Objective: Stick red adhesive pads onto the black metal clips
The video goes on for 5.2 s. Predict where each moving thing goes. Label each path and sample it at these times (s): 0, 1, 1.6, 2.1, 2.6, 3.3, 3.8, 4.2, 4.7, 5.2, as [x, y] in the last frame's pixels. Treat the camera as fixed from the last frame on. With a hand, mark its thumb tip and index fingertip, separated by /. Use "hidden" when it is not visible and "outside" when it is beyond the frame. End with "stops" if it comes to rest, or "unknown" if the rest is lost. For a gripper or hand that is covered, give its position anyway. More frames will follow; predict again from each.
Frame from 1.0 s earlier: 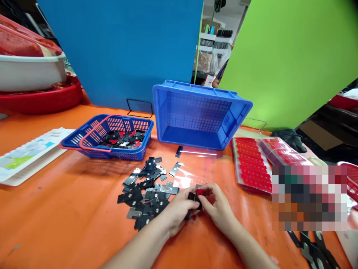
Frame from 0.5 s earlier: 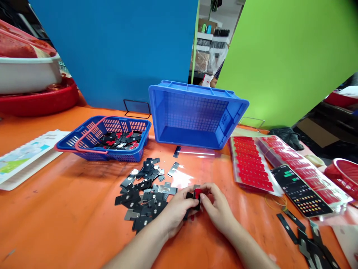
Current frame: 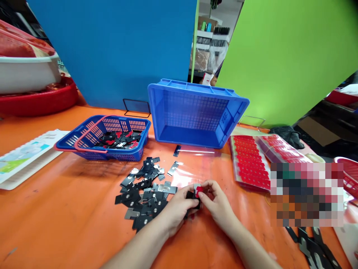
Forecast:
left hand: [199, 204]/[203, 188] [200, 205]/[203, 190] [198, 206]/[203, 191] [197, 206]/[203, 190] [196, 207]/[202, 192] [204, 196]/[204, 190] [204, 199]/[205, 190] [204, 199]/[205, 191] [205, 201]/[206, 191] [189, 183]/[202, 192]
right hand: [201, 193]/[202, 189] [201, 194]/[199, 190] [202, 194]/[199, 191] [202, 194]/[199, 190] [201, 195]/[199, 192] [204, 192]/[202, 191] [203, 189]/[201, 190] [203, 190]/[201, 190] [202, 185]/[199, 189] [202, 191]/[198, 188]

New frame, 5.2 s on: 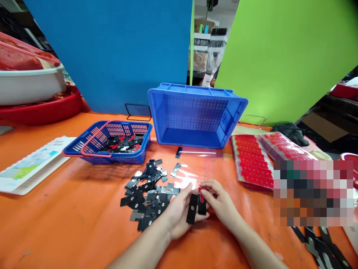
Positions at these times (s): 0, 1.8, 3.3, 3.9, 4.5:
black metal clip: hidden hidden [197, 183] [204, 188] [207, 193]
red adhesive pad: hidden [198, 211] [195, 215] [212, 190] [209, 189]
left hand: [191, 184]/[204, 192] [132, 137]/[114, 114] [200, 183]/[199, 182] [208, 193]/[209, 183] [209, 197]/[210, 183]
right hand: [204, 192]/[200, 188] [210, 193]/[205, 186] [201, 210]/[199, 216] [215, 192]/[216, 188] [212, 191]/[211, 187]

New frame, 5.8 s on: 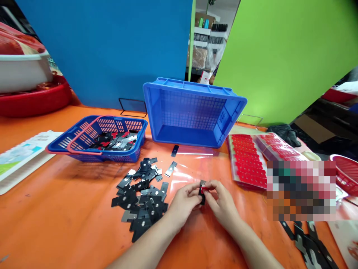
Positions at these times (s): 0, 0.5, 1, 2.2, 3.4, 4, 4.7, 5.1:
black metal clip: hidden hidden hidden hidden hidden hidden [146, 208] [154, 192]
left hand: [204, 199]/[206, 184] [204, 199]/[206, 185] [205, 193]/[205, 188] [207, 201]/[207, 193] [197, 249]/[205, 238] [199, 263]/[205, 252] [133, 220]/[135, 219] [150, 197]/[149, 194]
right hand: [208, 192]/[205, 190] [208, 193]/[205, 189] [208, 190]/[207, 188] [206, 187]/[204, 191] [298, 238]/[294, 227] unknown

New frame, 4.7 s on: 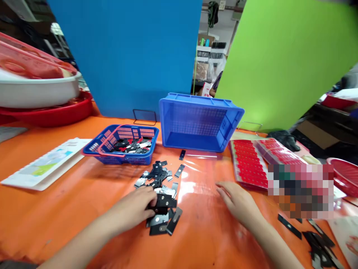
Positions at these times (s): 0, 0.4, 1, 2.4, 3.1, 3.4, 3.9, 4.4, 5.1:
black metal clip: [162, 200] [169, 186] [188, 180] [174, 185] [195, 195] [194, 192] [196, 197] [195, 196] [200, 196]
left hand: [152, 210]/[153, 208] [167, 190]/[165, 188] [186, 176]/[187, 176] [179, 172]/[182, 169] [194, 186]/[195, 184] [194, 186]/[197, 183] [198, 189]/[200, 187] [198, 189]/[201, 188] [200, 203]/[202, 187]
right hand: [221, 190]/[217, 186] [228, 206]/[222, 190] [215, 218]/[211, 206] [207, 249]/[201, 238] [199, 218]/[198, 211] [200, 217]/[198, 211] [201, 216]/[198, 217] [207, 189]/[209, 186] [204, 190]/[204, 187]

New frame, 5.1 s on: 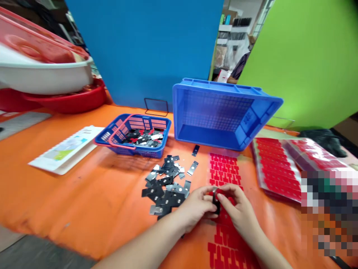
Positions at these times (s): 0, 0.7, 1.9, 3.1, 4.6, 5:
left hand: [217, 210]/[219, 191] [217, 205]/[218, 189] [217, 204]/[217, 188] [217, 205]/[218, 189] [219, 198]/[218, 186] [220, 200]/[218, 189]

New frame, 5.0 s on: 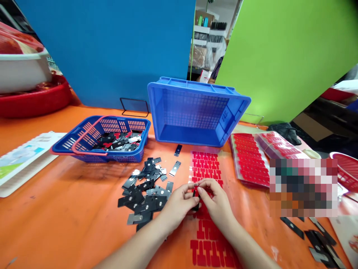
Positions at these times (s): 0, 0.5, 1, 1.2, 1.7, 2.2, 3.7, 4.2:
black metal clip: [196, 199] [196, 199] [196, 200] [198, 201] [187, 197] [189, 194] [189, 188] [188, 191]
red adhesive pad: [197, 192] [197, 192] [197, 192] [199, 193] [195, 193] [190, 192] hidden [187, 190]
long black metal strip: [292, 227] [292, 227] [292, 227] [292, 227] [292, 228] [244, 202] [208, 185] [206, 186]
left hand: [200, 197]/[200, 187] [200, 198]/[201, 187] [201, 199]/[201, 189] [202, 203]/[203, 191] [189, 185]/[192, 196] [205, 193]/[206, 187] [198, 188]/[196, 191] [199, 189]/[196, 195]
right hand: [202, 189]/[201, 190] [202, 189]/[200, 189] [198, 189]/[201, 178] [202, 182]/[200, 188] [293, 231]/[289, 225] [250, 201]/[242, 200] [209, 191]/[205, 189] [210, 190]/[206, 192]

